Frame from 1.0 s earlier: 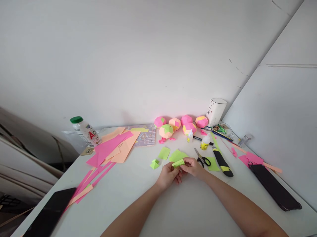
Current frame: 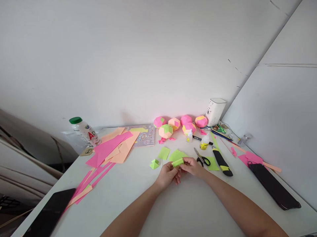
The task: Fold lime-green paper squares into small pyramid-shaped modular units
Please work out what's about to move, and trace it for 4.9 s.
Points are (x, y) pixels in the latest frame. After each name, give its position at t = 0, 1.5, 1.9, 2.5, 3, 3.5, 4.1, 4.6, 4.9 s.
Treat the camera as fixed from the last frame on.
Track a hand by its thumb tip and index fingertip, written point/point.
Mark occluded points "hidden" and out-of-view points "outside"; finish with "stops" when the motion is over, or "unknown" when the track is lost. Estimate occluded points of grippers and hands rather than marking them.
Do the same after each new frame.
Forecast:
lime-green paper square: (177, 162) (179, 160) (180, 163) (180, 167) (178, 163) (179, 165) (179, 169) (178, 167) (180, 171)
left hand: (181, 165)/(179, 169) (178, 162)/(177, 159) (181, 165)/(177, 167) (179, 166)/(178, 160) (181, 167)/(179, 160) (180, 166)/(183, 164) (181, 166)/(179, 169) (178, 165)/(175, 168) (181, 167)/(177, 170)
right hand: (180, 166)/(180, 167) (183, 162)/(181, 157) (182, 162)/(183, 165) (182, 164)/(182, 166) (181, 163)/(182, 163) (181, 164)/(184, 162) (181, 167)/(181, 167) (183, 163)/(185, 164) (180, 167)/(181, 168)

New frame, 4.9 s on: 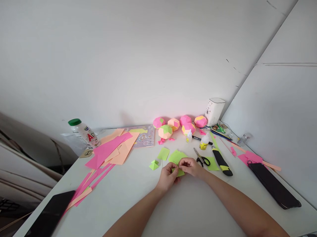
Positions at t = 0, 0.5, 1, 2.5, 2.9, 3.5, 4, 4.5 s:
lime-green paper square: (180, 171) (179, 165) (178, 164) (178, 168) stops
left hand: (180, 167)/(177, 170) (174, 160)/(174, 165) (174, 161)/(175, 170) (179, 169)/(179, 160) (180, 168)/(180, 161) (180, 168)/(181, 162) (180, 167)/(182, 162) (180, 166)/(184, 166)
right hand: (180, 167)/(181, 169) (182, 161)/(183, 163) (181, 164)/(181, 164) (179, 166)/(184, 169) (180, 166)/(183, 168) stops

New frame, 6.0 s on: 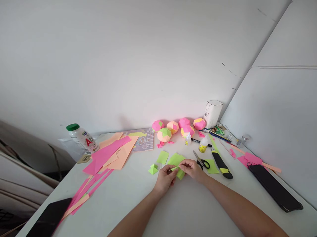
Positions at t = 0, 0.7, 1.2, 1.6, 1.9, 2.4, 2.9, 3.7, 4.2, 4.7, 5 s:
left hand: (179, 168)/(177, 169) (179, 168)/(176, 169) (177, 167)/(175, 170) (171, 164)/(170, 169) (178, 168)/(176, 171) (176, 168)/(172, 172) (177, 169)/(174, 171) (174, 165)/(169, 165) (175, 168)/(173, 165) (176, 168)/(173, 167) (178, 171)/(177, 164)
right hand: (180, 166)/(179, 168) (179, 169)/(178, 170) (179, 169)/(178, 170) (180, 168)/(179, 169) (179, 169)/(178, 171) (182, 166)/(183, 168) (179, 170)/(182, 172) (180, 167)/(180, 167) (179, 169)/(177, 162) (179, 169)/(181, 171) (180, 169)/(180, 172)

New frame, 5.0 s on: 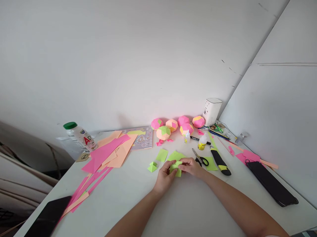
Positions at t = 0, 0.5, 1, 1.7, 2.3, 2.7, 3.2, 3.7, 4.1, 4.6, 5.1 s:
left hand: (177, 168)/(176, 162) (177, 168)/(177, 160) (178, 167)/(178, 164) (179, 168)/(180, 164) (180, 168)/(182, 168) (180, 169)/(182, 168) (179, 169)/(183, 169) (179, 168)/(182, 170) (177, 166)/(180, 169) (180, 168)/(182, 170) (177, 166)/(176, 167)
right hand: (179, 167)/(180, 170) (179, 165)/(180, 170) (180, 164)/(181, 164) (180, 164)/(178, 163) (180, 164)/(180, 165) (180, 164)/(181, 164) (180, 164)/(181, 165) (181, 163)/(181, 165) (183, 158)/(182, 162) (180, 166)/(179, 166) (178, 165)/(179, 165)

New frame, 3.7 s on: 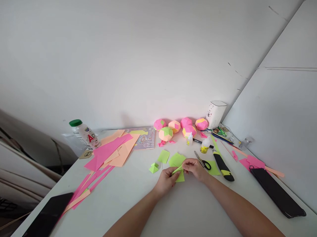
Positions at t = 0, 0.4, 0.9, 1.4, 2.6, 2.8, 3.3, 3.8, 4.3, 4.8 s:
left hand: (181, 171)/(184, 173) (179, 169)/(182, 172) (181, 171)/(183, 173) (179, 169)/(178, 170) (179, 168)/(177, 172) stops

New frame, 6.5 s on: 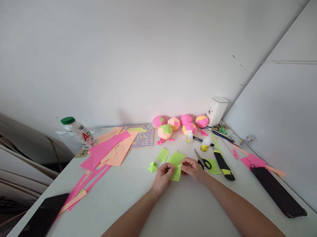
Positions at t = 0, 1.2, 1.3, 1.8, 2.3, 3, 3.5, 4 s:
lime-green paper square: (176, 173) (178, 169) (179, 169) (179, 171) (181, 171) (180, 172) (179, 172) (175, 165)
left hand: (175, 167)/(173, 170) (174, 163)/(177, 164) (175, 164)/(176, 163) (176, 167)/(175, 161) (178, 167)/(174, 159) (178, 170)/(178, 164) (179, 170)/(179, 164) (174, 166)/(171, 157)

